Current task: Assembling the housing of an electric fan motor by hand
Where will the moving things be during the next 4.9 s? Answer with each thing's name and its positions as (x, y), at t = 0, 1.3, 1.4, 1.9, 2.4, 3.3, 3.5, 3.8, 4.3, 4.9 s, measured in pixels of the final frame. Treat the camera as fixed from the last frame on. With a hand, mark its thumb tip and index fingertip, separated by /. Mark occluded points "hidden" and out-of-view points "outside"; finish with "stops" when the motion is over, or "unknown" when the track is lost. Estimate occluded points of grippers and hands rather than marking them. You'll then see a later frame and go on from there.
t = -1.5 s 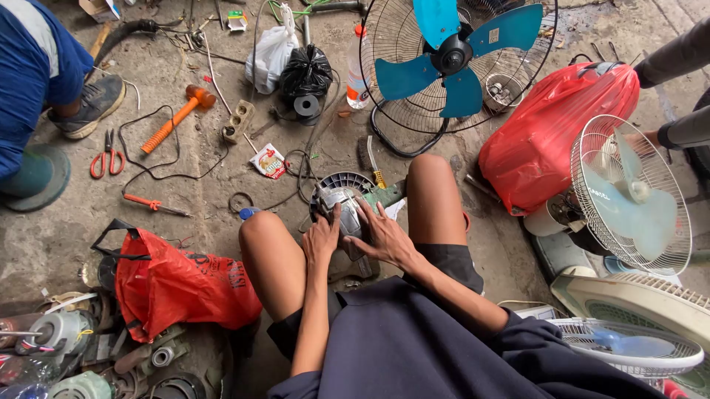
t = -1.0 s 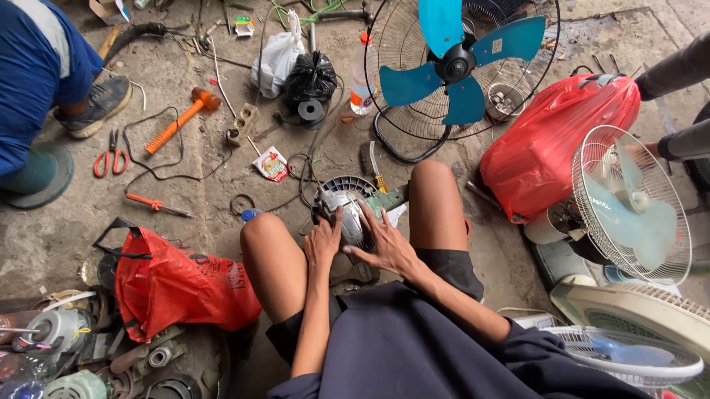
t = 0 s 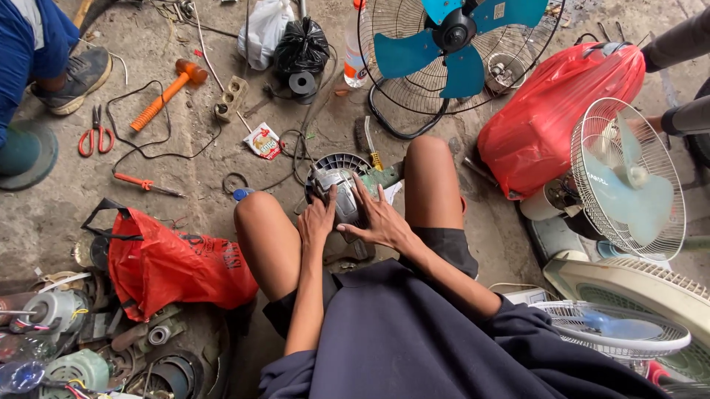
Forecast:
right hand: (340, 227)/(353, 173) (343, 244)/(348, 189) (339, 237)/(348, 183) (345, 242)/(357, 187) (340, 240)/(351, 181) (341, 244)/(356, 186) (335, 247)/(352, 187) (332, 243)/(349, 183) (339, 240)/(360, 184) (340, 244)/(355, 187)

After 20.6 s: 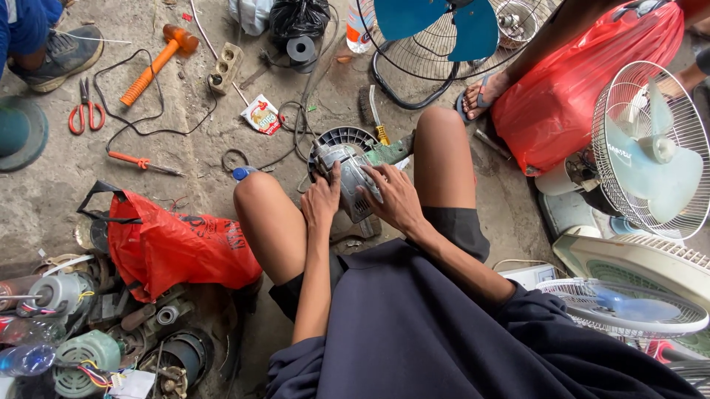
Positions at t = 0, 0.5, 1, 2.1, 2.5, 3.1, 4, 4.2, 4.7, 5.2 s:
left hand: (339, 167)/(320, 178) (339, 168)/(320, 178) (339, 168)/(322, 180) (360, 180)/(358, 176) (311, 162)/(322, 170) (324, 168)/(326, 194) (330, 169)/(327, 194) stops
right hand: (362, 188)/(361, 167) (354, 170)/(360, 163) (355, 169)/(364, 161) (357, 173)/(359, 170) (359, 171)/(368, 166) (356, 195)/(359, 171) (346, 219)/(354, 170) (343, 214)/(352, 165) (344, 217)/(351, 171) (348, 220)/(353, 170)

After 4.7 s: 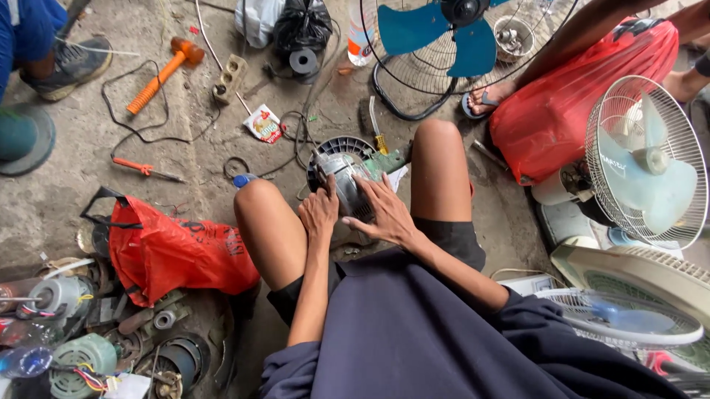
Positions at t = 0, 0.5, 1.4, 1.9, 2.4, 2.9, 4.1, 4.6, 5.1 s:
right hand: (344, 222)/(352, 175) (348, 224)/(354, 175) (347, 225)/(355, 177) (347, 223)/(356, 176) (351, 226)/(358, 178) (348, 233)/(354, 184) (354, 207)/(363, 167) (353, 219)/(365, 171) (351, 232)/(350, 176)

